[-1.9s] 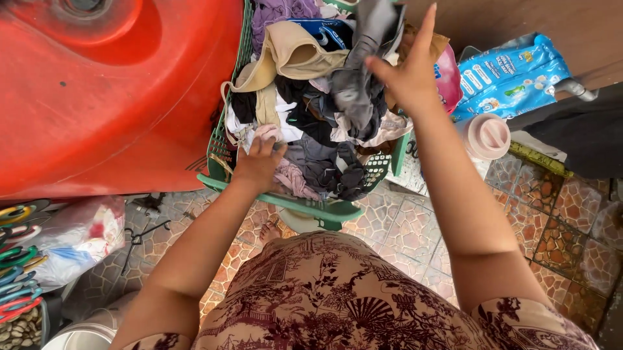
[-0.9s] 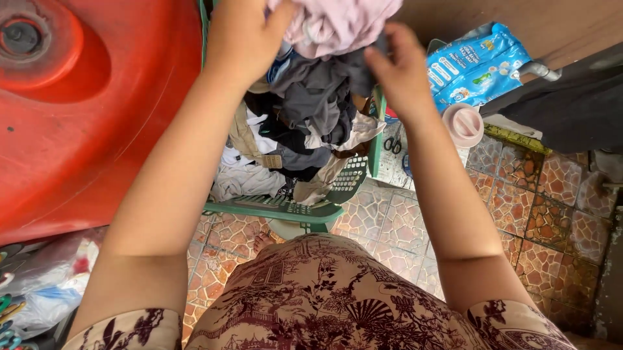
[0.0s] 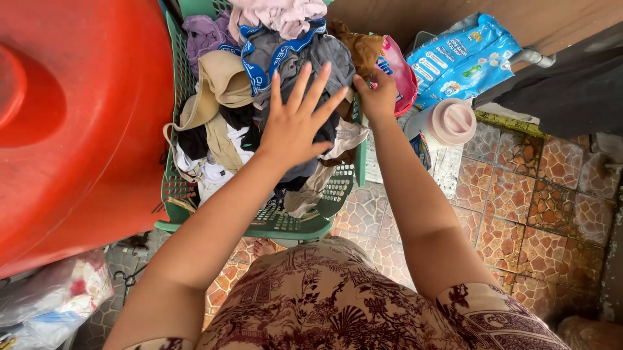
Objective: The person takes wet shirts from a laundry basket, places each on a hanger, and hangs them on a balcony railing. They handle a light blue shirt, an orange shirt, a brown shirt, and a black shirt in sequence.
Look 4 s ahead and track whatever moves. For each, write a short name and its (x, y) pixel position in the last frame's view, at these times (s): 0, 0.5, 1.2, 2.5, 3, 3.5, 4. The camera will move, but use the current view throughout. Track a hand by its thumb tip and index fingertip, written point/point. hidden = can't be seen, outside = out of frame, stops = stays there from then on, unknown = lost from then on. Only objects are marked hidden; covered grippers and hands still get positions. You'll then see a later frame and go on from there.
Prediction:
brown shirt: (358, 51) (358, 51) (345, 96) (171, 287) outside outside outside
dark grey garment with blue waistband: (302, 63) (277, 69) (262, 38) stops
left hand: (329, 143)/(346, 87) (251, 77)/(258, 41) (277, 133)/(294, 89) (199, 319)/(126, 189) outside outside outside
right hand: (357, 76)/(368, 76) (343, 101)/(354, 87) (359, 101)/(370, 100) (251, 212)/(253, 174) (207, 273)/(188, 277) outside outside

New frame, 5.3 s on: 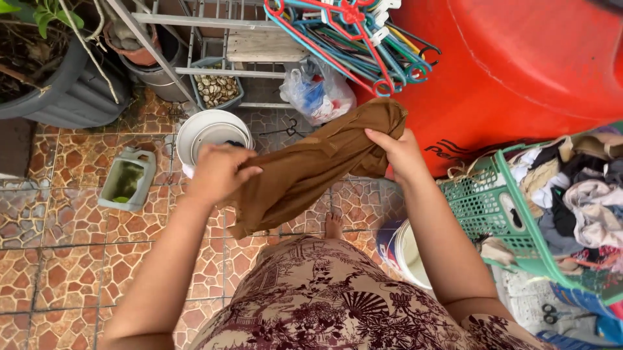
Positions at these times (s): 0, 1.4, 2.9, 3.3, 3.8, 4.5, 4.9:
brown shirt: (307, 167) (311, 158) (199, 214) (227, 232) (258, 227) (292, 228) (332, 282)
red plastic hanger: (336, 34) (338, 33) (259, 129) (271, 178) (283, 191) (376, 174) (373, 225)
left hand: (257, 170)/(255, 157) (311, 133)/(309, 126) (145, 142)/(157, 143) (132, 178)/(143, 178) (208, 189)/(215, 188) (252, 227)/(243, 211) (278, 292)/(247, 287)
right hand: (366, 130)/(371, 122) (373, 31)/(373, 32) (297, 174)/(291, 173) (298, 185)/(304, 191) (300, 198)/(305, 197) (399, 163)/(393, 164) (390, 218)/(384, 221)

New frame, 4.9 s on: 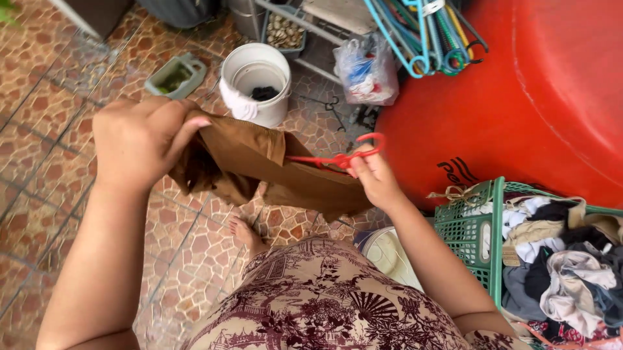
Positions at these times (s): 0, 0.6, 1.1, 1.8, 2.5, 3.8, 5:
brown shirt: (268, 170) (166, 319) outside outside outside hidden hidden
red plastic hanger: (336, 162) (211, 258) outside outside outside hidden hidden
left hand: (210, 123)/(190, 113) (36, 344)/(40, 318) outside outside outside unknown
right hand: (353, 161)/(348, 164) (224, 248)/(237, 252) outside outside outside unknown

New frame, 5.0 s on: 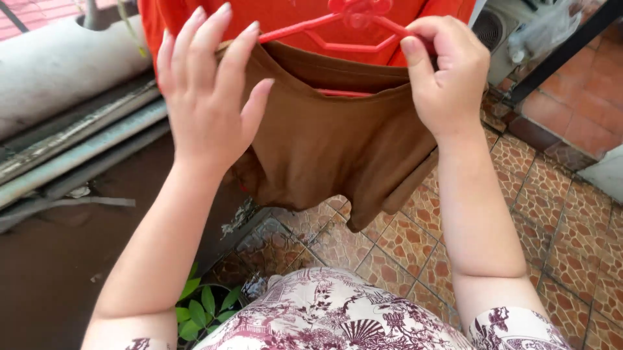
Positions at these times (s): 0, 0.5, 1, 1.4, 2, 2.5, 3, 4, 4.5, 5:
brown shirt: (326, 141) (306, 115) outside outside (299, 11) (303, 13) (304, 9) outside (302, 19) (293, 15)
red plastic hanger: (352, 27) outside outside outside outside outside outside outside outside outside
left hand: (268, 73)/(253, 31) outside outside outside outside outside outside outside outside outside
right hand: (410, 36)/(408, 38) outside outside outside outside outside outside outside outside outside

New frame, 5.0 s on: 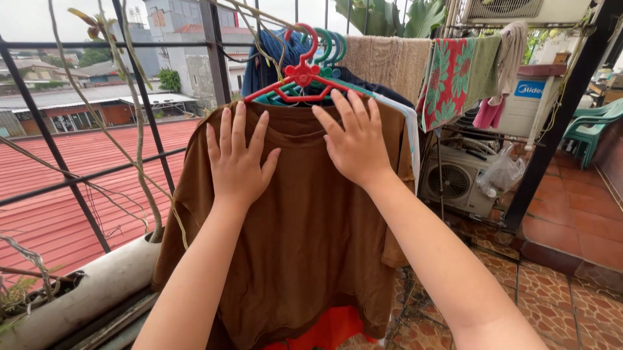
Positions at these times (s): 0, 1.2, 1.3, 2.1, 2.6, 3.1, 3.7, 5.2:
left hand: (276, 147)/(267, 115) outside outside unknown
right hand: (327, 136)/(315, 108) outside outside unknown

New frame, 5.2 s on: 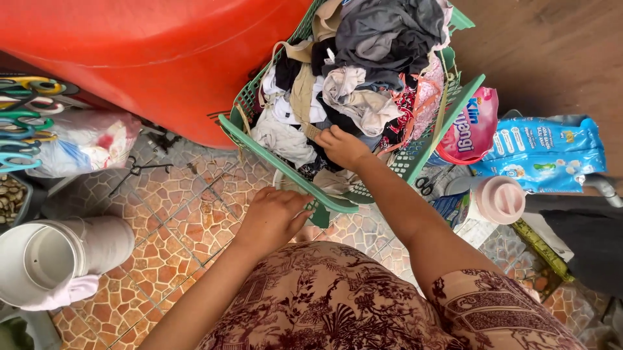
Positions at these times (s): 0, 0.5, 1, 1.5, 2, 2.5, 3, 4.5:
black shirt: (337, 122) (343, 146) (366, 130) (120, 104) outside outside (37, 287) (129, 218)
left hand: (305, 215)/(309, 201) (305, 197)/(306, 174) (317, 137)/(330, 104) outside outside outside (117, 290)/(109, 267) (31, 222)/(44, 225)
right hand: (329, 140)/(327, 142) (370, 157)/(374, 155) (437, 114)/(442, 103) (348, 112)/(349, 101) (218, 181)/(197, 162) (79, 170)/(64, 163) outside (258, 130)/(258, 121)

